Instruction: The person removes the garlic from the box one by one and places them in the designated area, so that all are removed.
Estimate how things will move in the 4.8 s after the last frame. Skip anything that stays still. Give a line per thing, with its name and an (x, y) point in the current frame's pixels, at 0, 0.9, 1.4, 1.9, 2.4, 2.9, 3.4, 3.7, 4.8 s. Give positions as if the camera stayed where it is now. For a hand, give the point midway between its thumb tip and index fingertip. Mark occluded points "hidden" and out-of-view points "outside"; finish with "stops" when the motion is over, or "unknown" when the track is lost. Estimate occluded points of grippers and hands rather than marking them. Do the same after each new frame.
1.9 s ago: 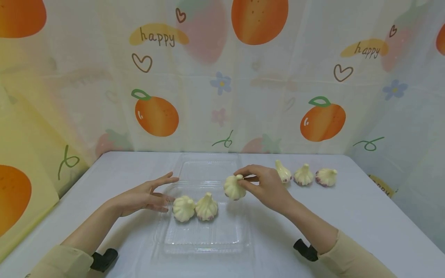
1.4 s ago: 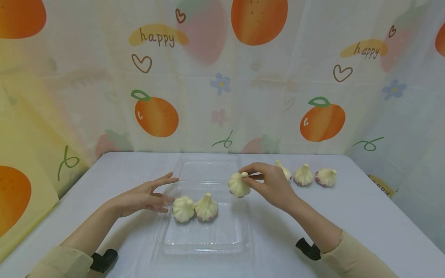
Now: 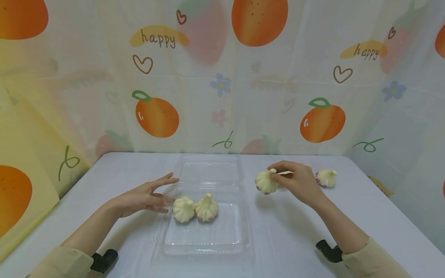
white garlic bulb: (266, 181) (282, 188) (287, 196) (289, 201) stops
right hand: (264, 173) (279, 177) (284, 185) (286, 191) (286, 192) (285, 194) (285, 194) (284, 194) (264, 190)

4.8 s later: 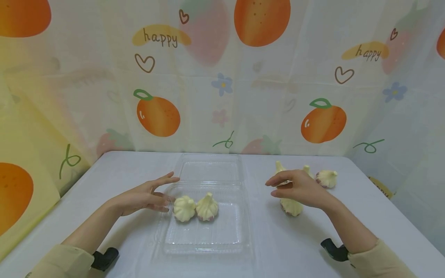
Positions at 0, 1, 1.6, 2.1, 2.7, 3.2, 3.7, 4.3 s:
right hand: (264, 190) (232, 197) (215, 199) (205, 198) stops

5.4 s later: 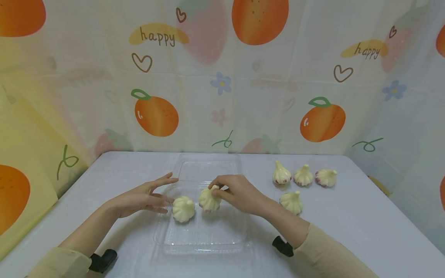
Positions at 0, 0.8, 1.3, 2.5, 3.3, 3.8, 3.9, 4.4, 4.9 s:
purple-tinged garlic bulb: (210, 199) (216, 189) (223, 183) (252, 167) (277, 167) (295, 169) (298, 171) (309, 178) (316, 189)
right hand: (206, 192) (214, 183) (221, 177) (252, 161) (276, 160) (294, 161) (298, 162) (308, 170) (311, 179)

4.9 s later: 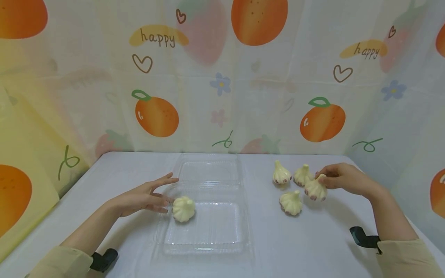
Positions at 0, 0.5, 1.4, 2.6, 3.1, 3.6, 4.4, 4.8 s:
purple-tinged garlic bulb: (316, 189) (317, 194) (316, 199) stops
right hand: (311, 179) (312, 183) (311, 190) (307, 184) (304, 172) (295, 168) (261, 175) (242, 179)

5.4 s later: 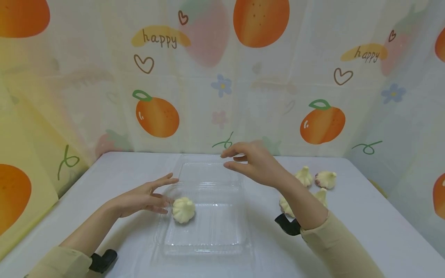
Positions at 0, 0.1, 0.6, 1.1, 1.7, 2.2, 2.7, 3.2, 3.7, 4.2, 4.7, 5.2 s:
white garlic bulb: (184, 210) (184, 210) (184, 210) (184, 210) (184, 210) (184, 210) (184, 211) (184, 213) (182, 214) (184, 212) (184, 206) (188, 201)
right hand: (219, 163) (215, 158) (186, 160) (169, 172) (173, 191) (180, 205) (181, 211) (181, 213) (177, 210) (177, 205) (177, 201) (181, 195)

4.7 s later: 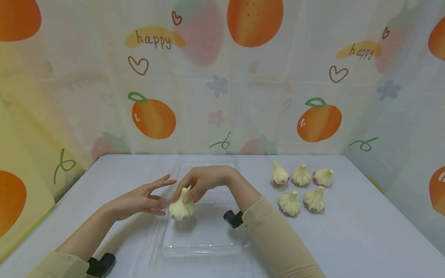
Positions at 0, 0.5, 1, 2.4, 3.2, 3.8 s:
white garlic bulb: (181, 207) (185, 202) (198, 195) (243, 178) (279, 175) (299, 173)
right hand: (175, 202) (178, 197) (192, 190) (238, 173) (275, 170) (295, 167)

